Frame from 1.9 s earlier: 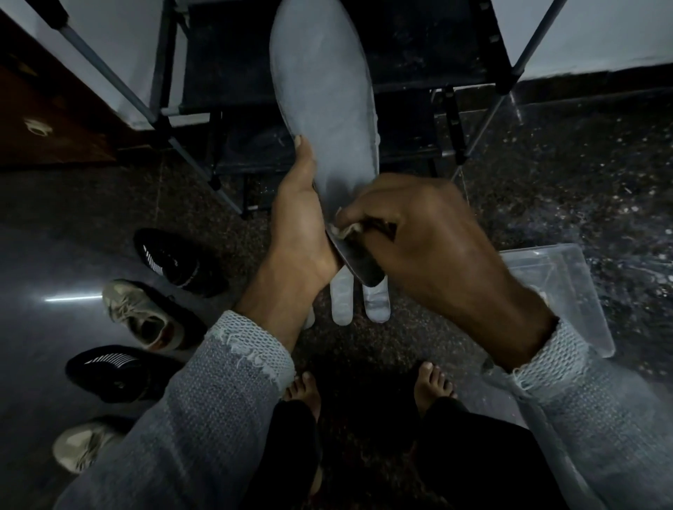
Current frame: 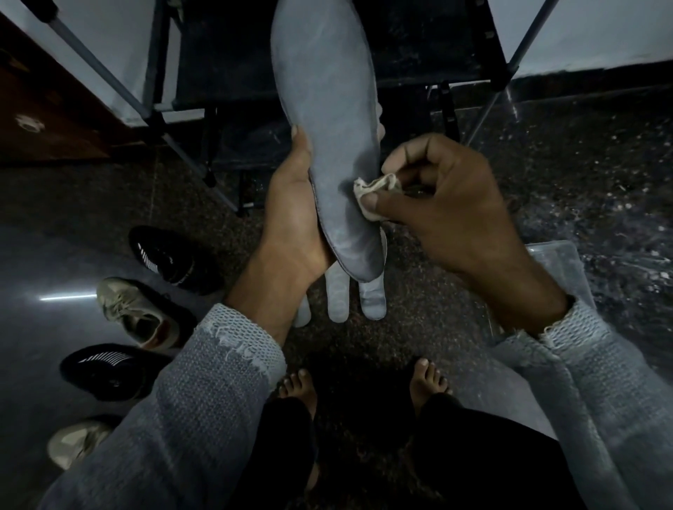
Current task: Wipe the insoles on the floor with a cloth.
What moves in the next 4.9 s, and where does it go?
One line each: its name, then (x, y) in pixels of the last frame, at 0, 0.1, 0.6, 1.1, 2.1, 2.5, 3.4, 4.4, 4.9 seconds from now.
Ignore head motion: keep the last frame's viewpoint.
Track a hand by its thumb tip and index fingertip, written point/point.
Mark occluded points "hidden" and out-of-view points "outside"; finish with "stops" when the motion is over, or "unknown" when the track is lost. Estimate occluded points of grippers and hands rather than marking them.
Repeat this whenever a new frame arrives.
plain gray insole: hidden (336, 118) (339, 96) (329, 100) (343, 102) (354, 104) (376, 111) (364, 92) (352, 88)
small whitish cloth: (375, 193) (377, 192) (378, 186) (346, 213) (342, 200) (351, 192) (375, 172) (391, 170) (347, 193)
right hand: (363, 195)/(383, 171) (364, 194)/(384, 171) (372, 187)/(382, 172) (346, 211)/(349, 197) (349, 193)/(356, 180) (356, 187)/(370, 176) (380, 170)/(389, 156) (385, 166)/(414, 152) (360, 192)/(369, 187)

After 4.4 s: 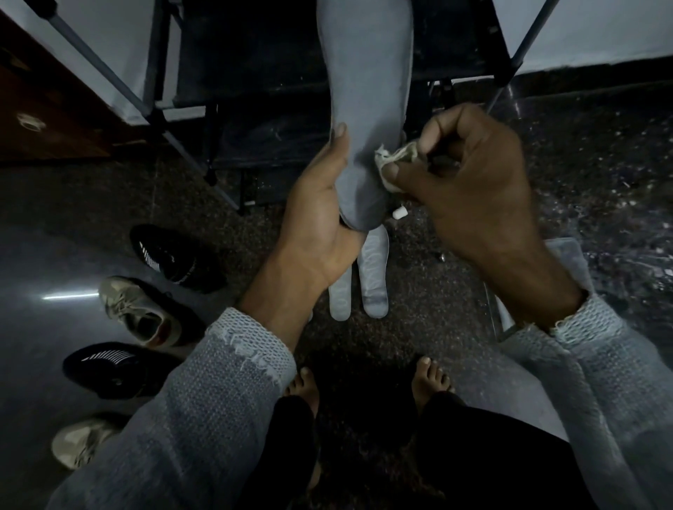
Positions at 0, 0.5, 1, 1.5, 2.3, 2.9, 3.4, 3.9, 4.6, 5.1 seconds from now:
plain gray insole: (367, 86) (355, 83) (351, 83) (362, 84) (381, 89) (374, 103) (373, 103) (372, 104) (378, 153) (391, 148)
small whitish cloth: (394, 165) (350, 189) (344, 196) (347, 194) (347, 190) (346, 197) (417, 137) (421, 166) (421, 204) (431, 202)
left hand: (340, 141)/(387, 142) (317, 130)/(392, 142) (315, 125)/(384, 132) (313, 128)/(383, 133) (329, 136)/(396, 143) (329, 141)/(395, 150) unknown
right hand: (388, 161)/(418, 147) (363, 188)/(372, 182) (358, 199)/(364, 190) (359, 199)/(368, 191) (348, 192)/(370, 184) (353, 196)/(368, 191) (411, 137)/(434, 122) (418, 140)/(404, 167) (408, 174)/(405, 189) (418, 171)/(420, 185)

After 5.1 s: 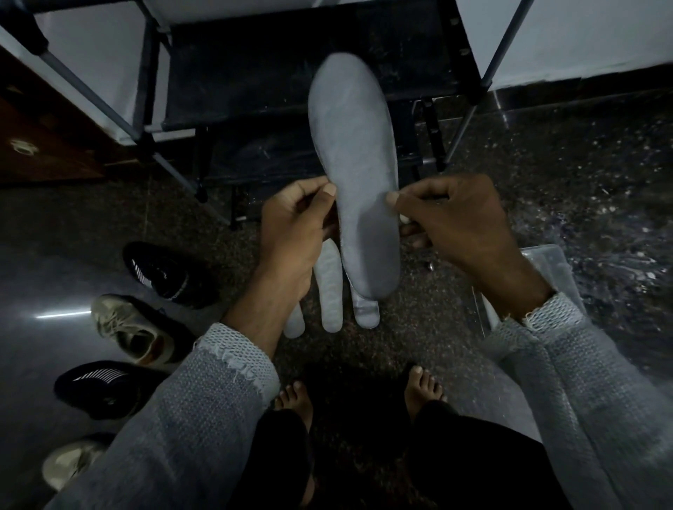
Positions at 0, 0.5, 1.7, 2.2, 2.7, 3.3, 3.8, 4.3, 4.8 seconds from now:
plain gray insole: (359, 172) (389, 187) (402, 254) (391, 294) stops
gray insole with white swirls: (365, 309) (365, 309) (365, 309) (365, 309) (365, 309) (367, 268) (364, 254) (331, 195) hidden
small whitish cloth: (404, 219) (426, 222) (420, 284) (420, 289) (402, 289) (380, 290) (381, 273) (388, 226) (400, 215)
left hand: (331, 187)/(337, 183) (352, 200)/(363, 202) (363, 284)/(366, 285) (353, 291)/(356, 292) (353, 288)/(356, 287) (352, 295)/(351, 288) (350, 279)/(353, 268) (335, 234)/(345, 219) (306, 212)/(324, 195)
right hand: (391, 190)/(392, 203) (417, 199)/(417, 206) (417, 290)/(411, 290) (428, 307)/(426, 307) (407, 275)/(406, 282) (378, 295)/(378, 297) (372, 272)/(372, 271) (375, 235)/(376, 225) (372, 225)/(375, 200)

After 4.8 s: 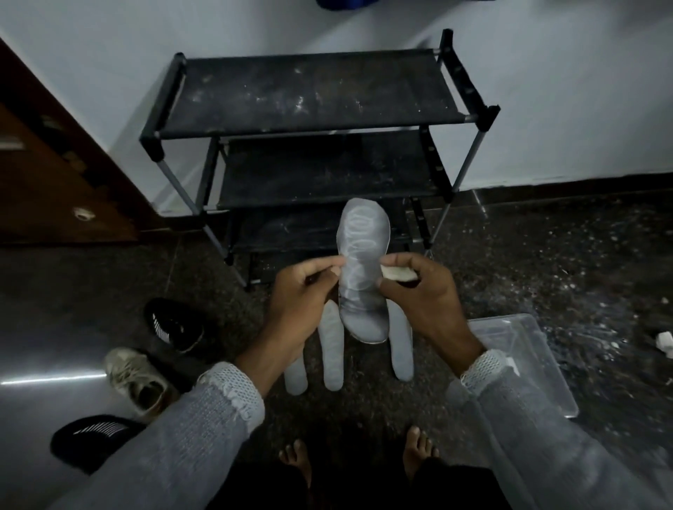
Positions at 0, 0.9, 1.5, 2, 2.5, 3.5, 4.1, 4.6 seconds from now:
gray insole with white swirls: (364, 270) (339, 289) (335, 297) (358, 304) (362, 312) (365, 319) (370, 325) (372, 327)
small whitish cloth: (399, 273) (374, 291) (376, 258) (353, 258) (356, 259) (374, 252) (402, 240) (399, 243)
left hand: (336, 268)/(349, 258) (291, 242)/(350, 249) (297, 240)/(352, 249) (328, 249)/(366, 255) (338, 253)/(375, 262) (347, 258)/(384, 270) (360, 262)/(395, 279) (363, 264)/(397, 280)
right hand: (379, 280)/(382, 263) (357, 305)/(355, 283) (372, 259)/(365, 250) (355, 262)/(351, 247) (359, 260)/(352, 251) (380, 252)/(373, 241) (407, 242)/(399, 230) (404, 243)/(395, 233)

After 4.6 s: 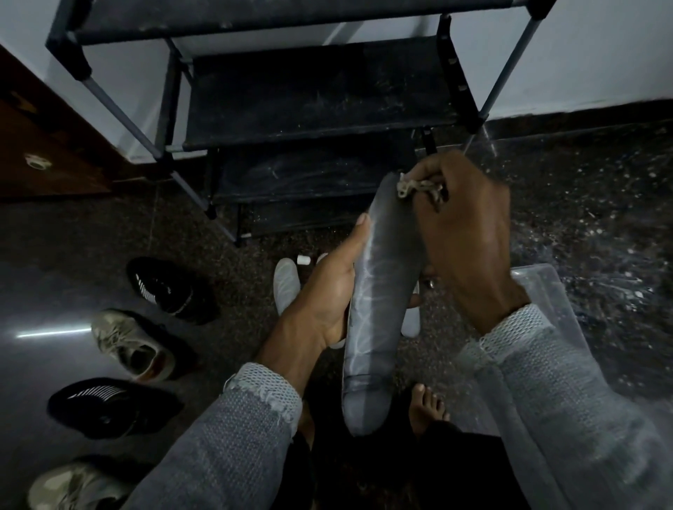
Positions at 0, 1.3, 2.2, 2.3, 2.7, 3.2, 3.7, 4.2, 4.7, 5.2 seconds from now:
gray insole with white swirls: (380, 300) (358, 294) (363, 301) (359, 301) (364, 304) (361, 303) (360, 301) (352, 296) (348, 294) (345, 292)
small whitish cloth: (416, 187) (355, 226) (382, 201) (358, 213) (395, 198) (399, 203) (392, 206) (365, 225) (344, 238) (330, 249)
left hand: (367, 217)/(412, 238) (336, 209)/(385, 222) (350, 215)/(390, 229) (346, 214)/(383, 224) (355, 220)/(388, 230) (351, 217)/(387, 231) (348, 219)/(383, 230) (334, 211)/(373, 227) (318, 211)/(360, 227) (314, 207)/(357, 226)
right hand: (424, 187)/(411, 173) (370, 223)/(353, 218) (390, 196)/(380, 187) (371, 211)/(357, 202) (407, 195)/(392, 188) (409, 196)/(394, 190) (402, 198)/(389, 194) (377, 222)/(361, 217) (359, 235)/(345, 234) (347, 243)/(329, 243)

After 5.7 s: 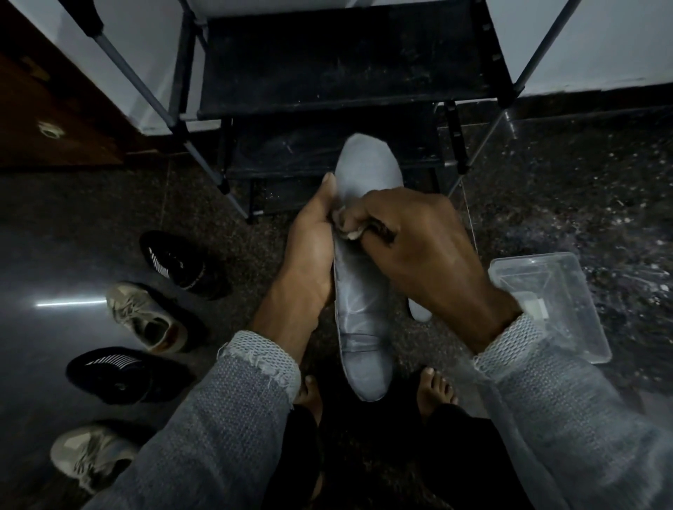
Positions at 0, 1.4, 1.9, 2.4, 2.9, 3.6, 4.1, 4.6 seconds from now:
gray insole with white swirls: (361, 267) (364, 260) (361, 255) (362, 251) (364, 250) (351, 246) (356, 245) (362, 246)
small whitish cloth: (347, 226) (356, 225) (360, 219) (373, 209) (381, 209) (364, 231) (363, 216) (375, 203)
left hand: (334, 178)/(381, 196) (329, 173)/(383, 186) (325, 173)/(379, 189) (326, 171)/(377, 189) (326, 170)/(377, 186) (311, 168)/(358, 180) (318, 171)/(366, 189) (333, 181)/(365, 203)
right hand: (366, 223)/(349, 222) (370, 218)/(358, 218) (369, 211)/(361, 209) (382, 207)/(374, 206) (383, 208)/(378, 210) (364, 229)/(358, 230) (364, 215)/(358, 217) (375, 194)/(371, 199)

